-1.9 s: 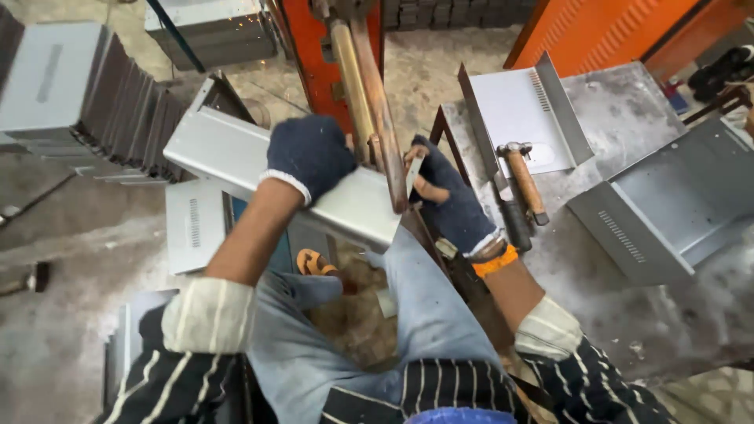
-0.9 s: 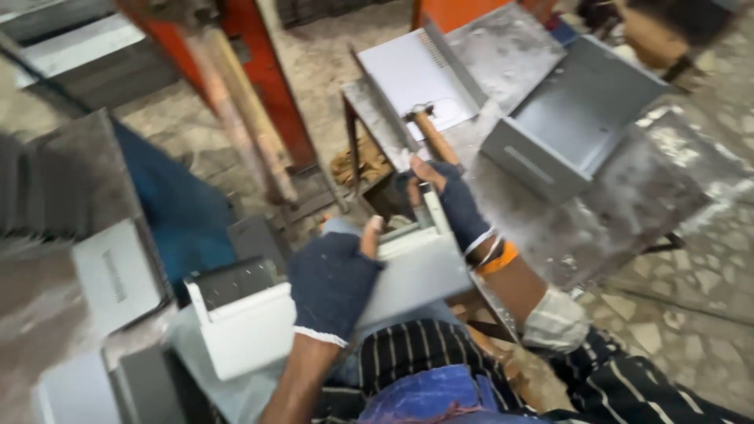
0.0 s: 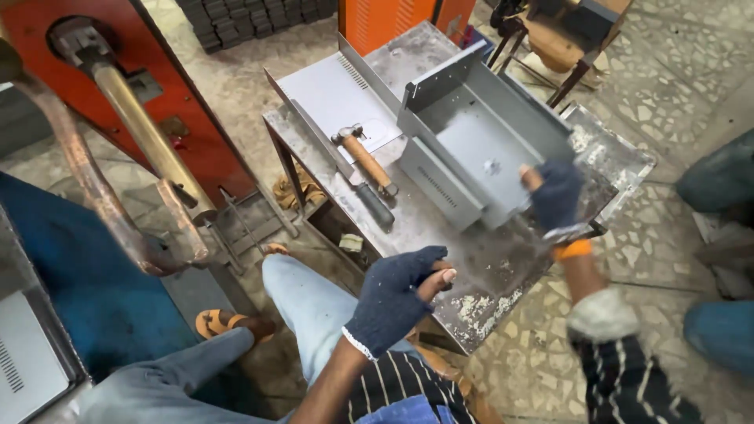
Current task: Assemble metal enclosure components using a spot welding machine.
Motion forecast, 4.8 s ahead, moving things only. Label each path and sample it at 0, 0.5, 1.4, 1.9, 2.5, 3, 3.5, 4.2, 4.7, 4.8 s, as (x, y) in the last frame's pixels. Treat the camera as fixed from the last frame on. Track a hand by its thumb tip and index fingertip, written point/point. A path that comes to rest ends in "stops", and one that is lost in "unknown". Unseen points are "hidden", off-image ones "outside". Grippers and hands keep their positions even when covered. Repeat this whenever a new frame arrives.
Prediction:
grey metal enclosure with end panel: (485, 141) (469, 148) stops
grey folded chassis with holes: hidden hidden outside outside (296, 203) (252, 215) (259, 211) (239, 216) stops
small vented end panel: (24, 359) (24, 359) (24, 359) (24, 359) (24, 359) (24, 359) (2, 365) (98, 379) (208, 343) (171, 337)
left hand: (452, 275)/(446, 255) (382, 286)/(388, 274) outside outside (274, 306)/(278, 294) (83, 335)/(112, 328) (37, 371)/outside (115, 376)/(125, 356) (217, 356)/(239, 352) (181, 353)/(200, 335)
right hand: (524, 166)/(528, 180) (483, 175)/(500, 185) outside outside (300, 290)/(290, 280) (277, 317)/(268, 296) (273, 309)/(269, 282) (271, 325)/(254, 302) (276, 320)/(256, 294) (281, 323)/(253, 303)

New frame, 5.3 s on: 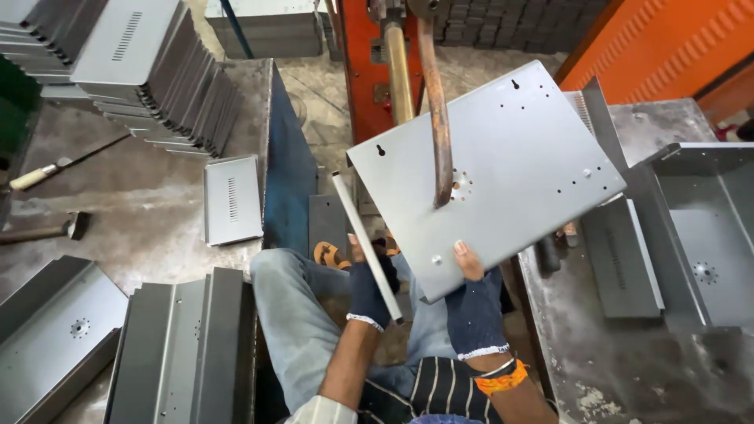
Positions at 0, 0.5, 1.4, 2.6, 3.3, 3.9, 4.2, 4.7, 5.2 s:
grey folded chassis with holes: (485, 179) (485, 175) (486, 124) (483, 115) (473, 139) (484, 133) (485, 127) (493, 122) (500, 123)
small vented end panel: (366, 247) (382, 228) (407, 156) (403, 150) (444, 225) (492, 210) (490, 199) (505, 206) (529, 213)
left hand: (355, 238)/(381, 260) (367, 215)/(399, 210) (442, 238)/(380, 165) (434, 229)/(379, 162) (360, 195)/(339, 166) (395, 199)/(397, 174) (398, 200)/(401, 180) (410, 197)/(415, 182) (432, 219)/(421, 184)
right hand: (459, 268)/(465, 247) (456, 264)/(463, 237) (475, 188)/(468, 177) (465, 177)/(460, 168) (515, 198)/(501, 187) (553, 178)/(536, 170) (554, 175)/(530, 161) (561, 164)/(533, 154) (569, 158)/(538, 152)

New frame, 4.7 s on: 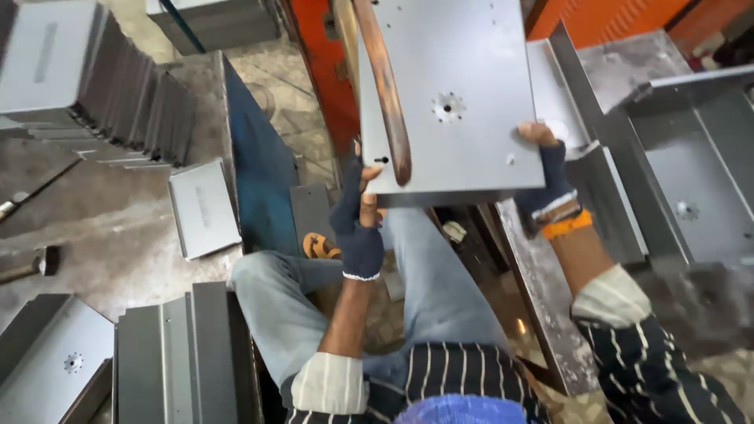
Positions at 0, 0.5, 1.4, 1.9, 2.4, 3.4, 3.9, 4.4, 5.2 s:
grey folded chassis with holes: (448, 94) (456, 94) (402, 102) (354, 110) (426, 165) (507, 131) (504, 134) (485, 120) (477, 208)
small vented end panel: (454, 199) (475, 199) (410, 210) (355, 218) (386, 225) (393, 199) (394, 205) (379, 184) (376, 253)
left hand: (371, 189)/(376, 171) (400, 207)/(381, 173) (320, 219)/(335, 224) (279, 223)/(293, 221) (357, 197)/(330, 200) (405, 207)/(378, 157) (401, 216)/(378, 168) (386, 169)/(359, 128) (292, 223)/(326, 198)
right hand: (524, 129)/(497, 121) (532, 121)/(501, 118) (476, 142)/(458, 138) (425, 140)/(411, 140) (480, 180)/(502, 149) (431, 128)/(458, 144) (430, 137)/(456, 150) (419, 104)/(445, 120) (428, 178)/(456, 200)

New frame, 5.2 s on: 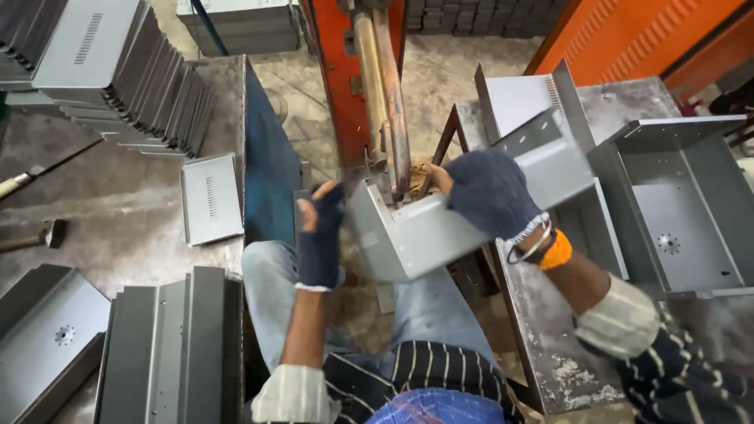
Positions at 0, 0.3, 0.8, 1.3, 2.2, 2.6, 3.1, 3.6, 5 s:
grey folded chassis with holes: (471, 200) (372, 253) (329, 217) (297, 161) (293, 153) (294, 162) (295, 167) (304, 145) (345, 250)
small vented end panel: (375, 233) (363, 253) (423, 237) (410, 192) (412, 189) (413, 188) (418, 188) (423, 159) (460, 246)
left hand: (299, 201)/(334, 184) (279, 234)/(305, 228) (376, 181)/(356, 201) (360, 135)/(344, 147) (363, 147)/(349, 149) (364, 156)/(351, 155) (367, 159)/(358, 158) (374, 129)/(360, 126) (409, 215)/(392, 229)
right hand: (429, 168)/(453, 193) (452, 208)/(455, 208) (455, 214)/(458, 181) (405, 201)/(427, 139) (403, 203)/(426, 142) (407, 200)/(422, 150) (407, 203)/(422, 151) (423, 149)/(422, 129) (473, 238)/(470, 188)

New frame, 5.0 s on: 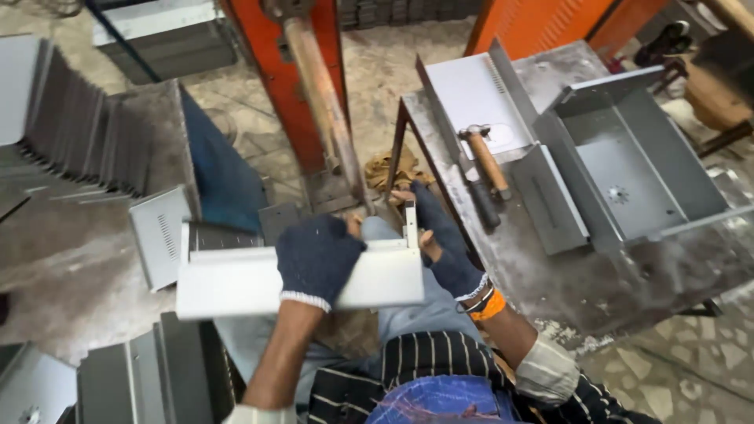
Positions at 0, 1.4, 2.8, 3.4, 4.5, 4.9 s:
grey folded chassis with holes: (300, 269) (581, 153) stops
small vented end panel: (413, 241) (585, 171) stops
grey folded chassis with holes: (153, 377) (153, 377) (463, 149) (394, 161) stops
small vented end panel: (160, 236) (160, 236) (160, 236) (160, 236) (262, 272) (266, 259)
left hand: (358, 222)/(345, 237) (249, 302)/(245, 282) (421, 230)/(422, 229) (278, 223)/(293, 230) (295, 284)/(310, 272) (270, 259)/(307, 255)
right hand: (420, 232)/(412, 184) (345, 279)/(315, 266) (436, 235)/(419, 246) (392, 270)/(385, 242) (398, 264)/(387, 236) (397, 271)/(387, 243)

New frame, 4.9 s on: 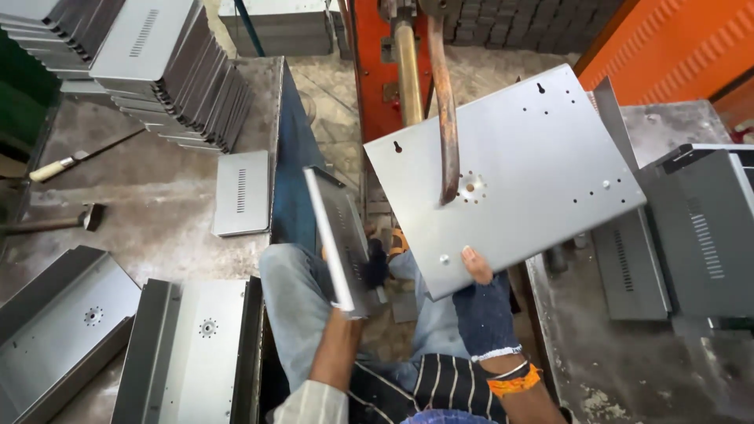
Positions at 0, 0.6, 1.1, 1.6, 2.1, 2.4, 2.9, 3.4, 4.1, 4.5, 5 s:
grey folded chassis with holes: (504, 179) (491, 176) (486, 154) (488, 109) (487, 111) (486, 110) (483, 140) (501, 121) (503, 115) (512, 111) (514, 121)
small vented end panel: (342, 241) (380, 219) (390, 193) (394, 142) (387, 146) (390, 150) (446, 233) (487, 212) (490, 207) (504, 202) (521, 216)
left hand: (338, 241)/(375, 248) (363, 206)/(387, 215) (439, 279)/(381, 198) (439, 224)/(384, 153) (433, 226)/(382, 154) (445, 228)/(378, 162) (372, 195)/(369, 170) (407, 188)/(415, 170) (408, 192)/(415, 181) (428, 190)/(429, 167) (448, 220)/(425, 179)
right hand: (462, 290)/(462, 259) (461, 271)/(476, 239) (457, 257)/(466, 226) (474, 175)/(465, 167) (466, 172)/(459, 166) (471, 181)/(464, 176) (529, 208)/(512, 202) (563, 168)/(538, 162) (563, 172)/(545, 157) (574, 162)/(547, 151) (580, 166)/(555, 161)

